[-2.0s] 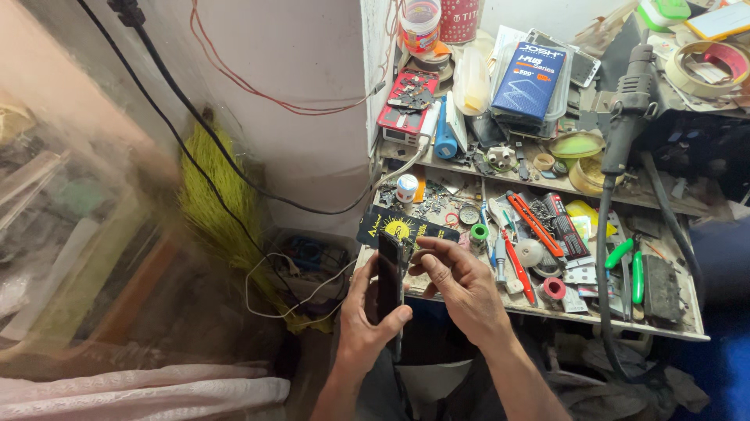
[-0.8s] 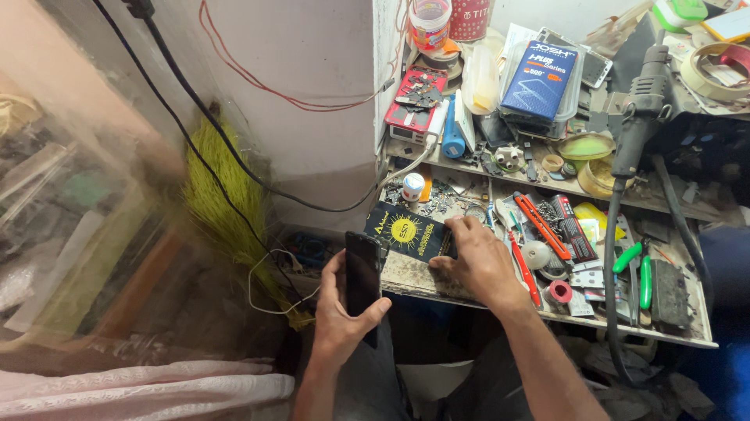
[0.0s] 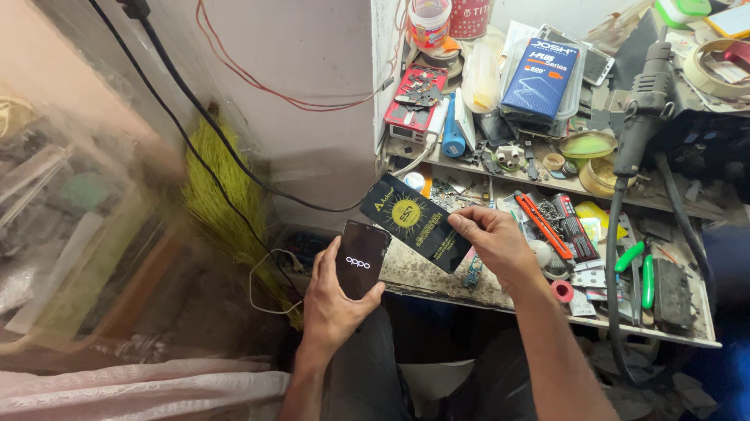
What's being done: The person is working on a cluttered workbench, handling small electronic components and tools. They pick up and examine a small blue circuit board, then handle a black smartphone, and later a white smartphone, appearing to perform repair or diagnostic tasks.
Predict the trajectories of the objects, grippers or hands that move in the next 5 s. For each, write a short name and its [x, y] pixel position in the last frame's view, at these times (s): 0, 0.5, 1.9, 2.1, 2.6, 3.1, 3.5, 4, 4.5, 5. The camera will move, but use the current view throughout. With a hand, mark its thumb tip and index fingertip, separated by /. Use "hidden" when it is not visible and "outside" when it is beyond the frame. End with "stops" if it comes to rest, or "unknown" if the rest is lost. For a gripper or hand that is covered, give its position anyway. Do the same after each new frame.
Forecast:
black Oppo smartphone: [359, 269] [368, 264] [376, 260] [382, 258] [386, 253] [392, 268] stops
black and yellow screen protector: [416, 222] [412, 224] [411, 239] [417, 240] [418, 234] [438, 244] stops
left hand: [381, 287]/[335, 236] [388, 284]/[344, 231] [397, 276]/[348, 225] [400, 279]/[357, 225] [409, 268]/[361, 216] [361, 288]/[322, 257] [356, 366]/[324, 337] [387, 346]/[344, 309] [409, 391]/[397, 368] [461, 224]/[455, 226]
right hand: [453, 219]/[446, 221] [447, 218]/[439, 221] [440, 228]/[436, 225] [448, 231]/[443, 229] [460, 224]/[444, 215] [480, 276]/[480, 263] [472, 406]/[467, 398] [497, 383]/[507, 386] [497, 371]/[508, 382] [500, 372]/[510, 381]

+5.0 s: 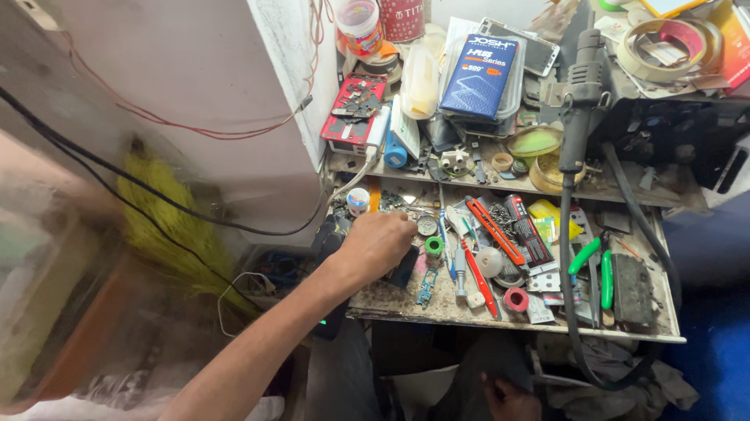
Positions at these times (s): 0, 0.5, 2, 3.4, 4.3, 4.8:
left hand: [408, 237]/[402, 239] [408, 236]/[407, 236] [413, 242]/[410, 242] [400, 157]/[395, 160] outside outside
right hand: [481, 377]/[493, 384] [479, 374]/[496, 392] [486, 384]/[498, 394] [475, 369]/[482, 369] [419, 317]/[430, 304] [423, 316]/[432, 312]

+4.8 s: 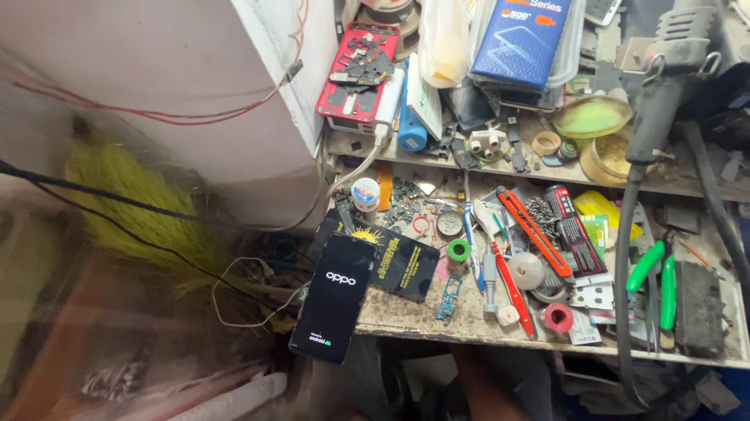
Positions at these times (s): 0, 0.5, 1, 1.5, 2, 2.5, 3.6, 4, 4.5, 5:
smartphone in orange case: hidden hidden [457, 372] [455, 368] [461, 369] [458, 371] [465, 377] [465, 382] [512, 412] [695, 286]
left hand: outside outside/[388, 416] [420, 338]/[470, 343] [420, 333]/[468, 335] [427, 341]/[473, 341] [422, 333]/[472, 338] [437, 342]/[478, 349] [434, 349]/[480, 357] [460, 373]/[513, 382] [379, 373]/[379, 354]
right hand: [435, 295]/[445, 289] [451, 339]/[448, 334] outside/[475, 389] [458, 410]/[457, 386] [462, 397]/[456, 386] [482, 415]/[465, 388] [502, 403]/[494, 376] [494, 411]/[495, 381] outside [746, 335]/[727, 303]

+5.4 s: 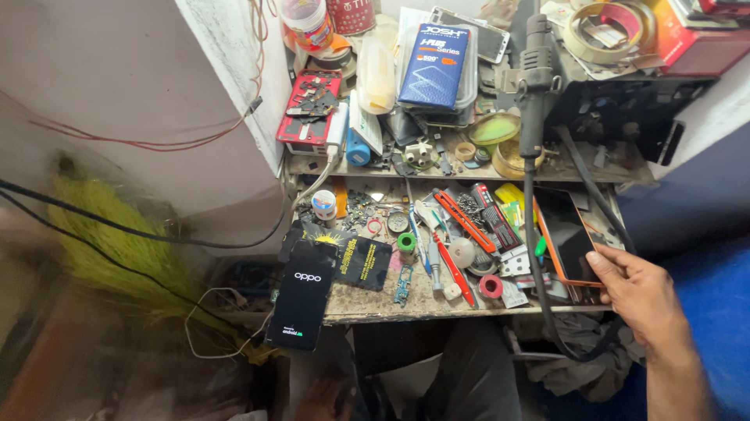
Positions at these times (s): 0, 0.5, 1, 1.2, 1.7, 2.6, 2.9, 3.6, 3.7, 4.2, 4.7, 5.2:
left hand: [351, 392]/[347, 373] [350, 391]/[345, 375] [338, 370]/[312, 342] [342, 364]/[310, 332] [339, 363]/[330, 337] [339, 346]/[328, 332] [337, 342]/[321, 331] stops
right hand: [593, 257]/[590, 246] [604, 252]/[612, 246] [575, 366]/[572, 377] [510, 402]/[523, 412] [545, 387]/[538, 374] [427, 359]/[420, 344] [393, 306]/[405, 289] [549, 356]/[544, 360] [590, 349]/[581, 356] [602, 342]/[598, 331] [505, 262]/[512, 244] [496, 246]/[499, 233]

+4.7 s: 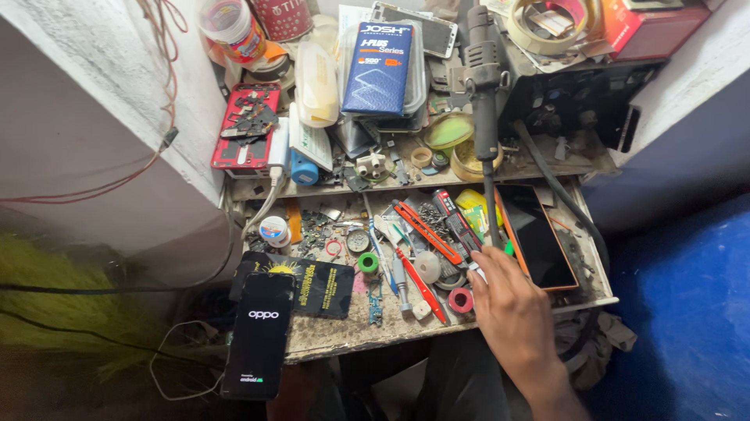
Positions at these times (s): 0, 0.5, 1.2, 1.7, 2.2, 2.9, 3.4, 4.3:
smartphone in orange case: [536, 236] [536, 236] [536, 236] [533, 233] [558, 277] [434, 335] [432, 344] [429, 342]
left hand: [316, 368]/[296, 357] [317, 369]/[296, 357] [317, 370]/[294, 357] [318, 366]/[294, 354] [352, 396]/[337, 364] [400, 339]/[428, 323] [394, 348]/[424, 332] [393, 347]/[419, 326]
right hand: [474, 275]/[479, 255] [464, 259]/[466, 244] [481, 254]/[489, 232] [515, 268]/[563, 222] [523, 325]/[596, 269] [484, 381]/[466, 346] [466, 387]/[463, 339] [447, 404]/[465, 332]

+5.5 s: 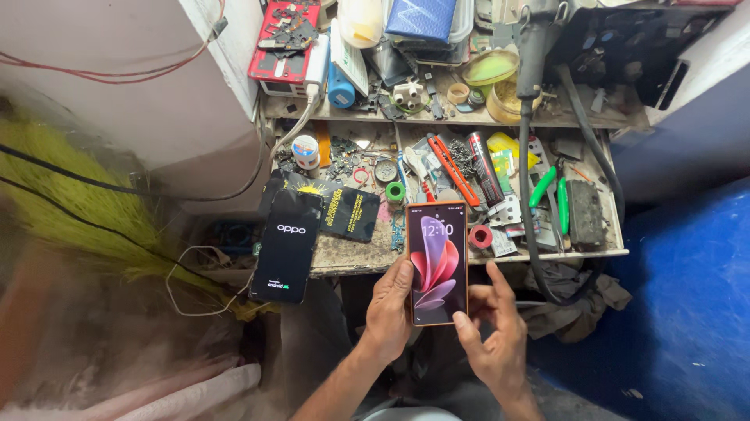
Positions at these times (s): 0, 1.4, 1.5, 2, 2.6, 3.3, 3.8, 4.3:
smartphone in orange case: [437, 264] [440, 271] [441, 271] [439, 273] [438, 270] [435, 273] [436, 275] [439, 282]
left hand: [404, 265]/[429, 249] [404, 274]/[431, 265] [405, 274]/[431, 264] [404, 275]/[429, 262] [401, 273]/[429, 260] [400, 277]/[426, 260] [401, 278]/[427, 262] [404, 285]/[429, 269]
right hand: [459, 314]/[489, 261] [445, 322]/[438, 305] [442, 320]/[437, 308] [442, 321]/[437, 311] [443, 330]/[440, 302] [457, 329]/[478, 288] [429, 365]/[427, 333] [459, 351]/[468, 316]

